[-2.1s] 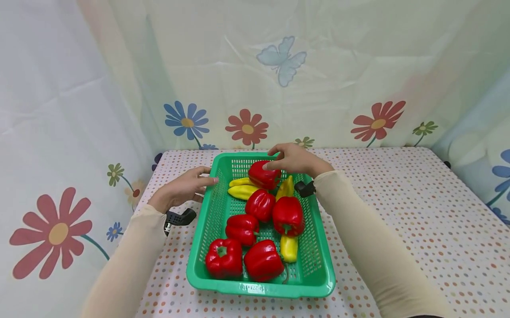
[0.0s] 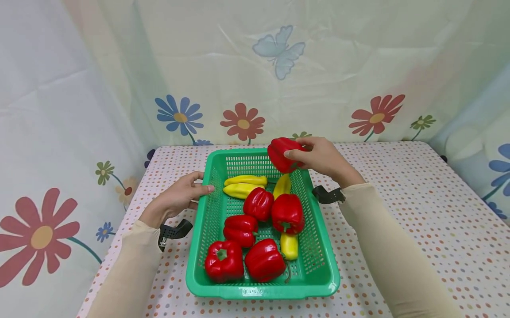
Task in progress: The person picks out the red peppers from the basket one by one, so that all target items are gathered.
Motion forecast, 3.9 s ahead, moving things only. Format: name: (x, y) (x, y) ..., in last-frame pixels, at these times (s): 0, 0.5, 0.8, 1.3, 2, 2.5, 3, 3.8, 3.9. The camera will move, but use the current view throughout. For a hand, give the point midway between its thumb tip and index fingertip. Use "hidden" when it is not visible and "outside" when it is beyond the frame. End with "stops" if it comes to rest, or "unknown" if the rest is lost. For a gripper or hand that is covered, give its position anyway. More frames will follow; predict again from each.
red bell pepper: (284, 155) (302, 151) (312, 151) (320, 157) (324, 162) (325, 167) (327, 171) (330, 175) (330, 175)
right hand: (300, 150) (319, 147) (329, 148) (338, 153) (342, 158) (343, 164) (345, 167) (347, 172) (347, 171)

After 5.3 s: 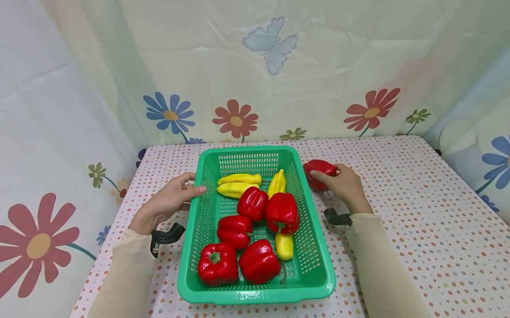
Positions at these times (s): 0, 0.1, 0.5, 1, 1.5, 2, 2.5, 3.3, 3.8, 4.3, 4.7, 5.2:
red bell pepper: (282, 213) (282, 213) (282, 213) (282, 213) (282, 213) (282, 213) (281, 217) (279, 213) (292, 193) (311, 175) (324, 169) (338, 166)
right hand: (332, 171) (333, 171) (335, 167) (343, 153) (302, 164) (281, 200) (283, 215) (283, 209) (298, 189) (320, 168) (334, 161) (347, 159)

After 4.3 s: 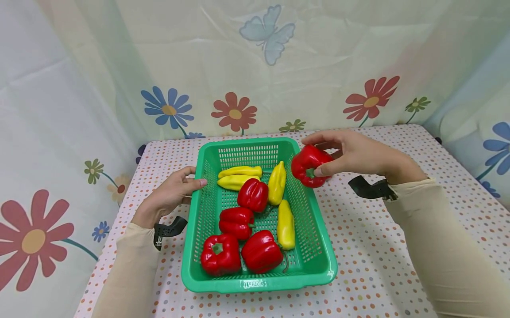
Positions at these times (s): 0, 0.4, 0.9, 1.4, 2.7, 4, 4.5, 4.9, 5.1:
red bell pepper: (311, 166) (324, 160) (338, 157) (337, 152) (349, 150) (349, 158) stops
right hand: (320, 159) (334, 152) (347, 149) (352, 146) (369, 143) (366, 151) (367, 153) stops

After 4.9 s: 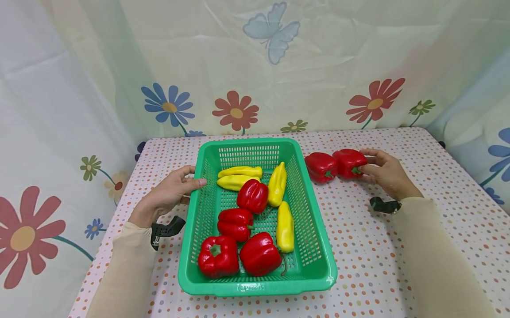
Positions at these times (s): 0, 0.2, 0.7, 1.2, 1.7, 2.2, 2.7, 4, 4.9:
right hand: (370, 157) (370, 159) (371, 157) (374, 155) (376, 144) (335, 135) (276, 155) (262, 187) (265, 189)

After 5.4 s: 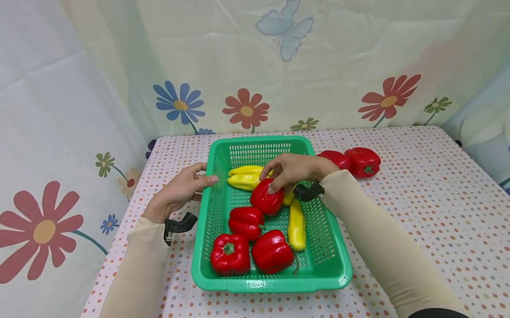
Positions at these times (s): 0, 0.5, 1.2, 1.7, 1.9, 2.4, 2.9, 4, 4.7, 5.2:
red bell pepper: (267, 197) (272, 190) (289, 179) (304, 175) (311, 172) (339, 169) (353, 173) (347, 188) (346, 190) (345, 192)
right hand: (276, 187) (282, 180) (301, 169) (320, 162) (329, 160) (359, 157) (374, 164) (369, 181) (367, 184) (365, 185)

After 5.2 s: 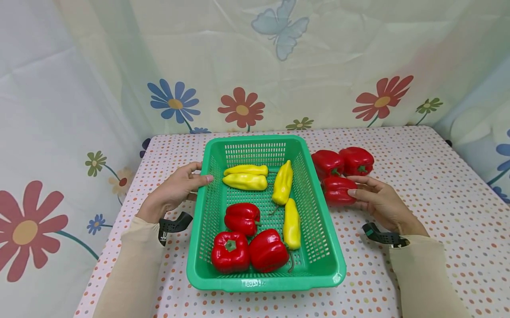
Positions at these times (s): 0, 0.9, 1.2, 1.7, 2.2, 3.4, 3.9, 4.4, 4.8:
right hand: (358, 184) (359, 181) (360, 179) (362, 180) (363, 181) (366, 165) (317, 164) (263, 177) (252, 193)

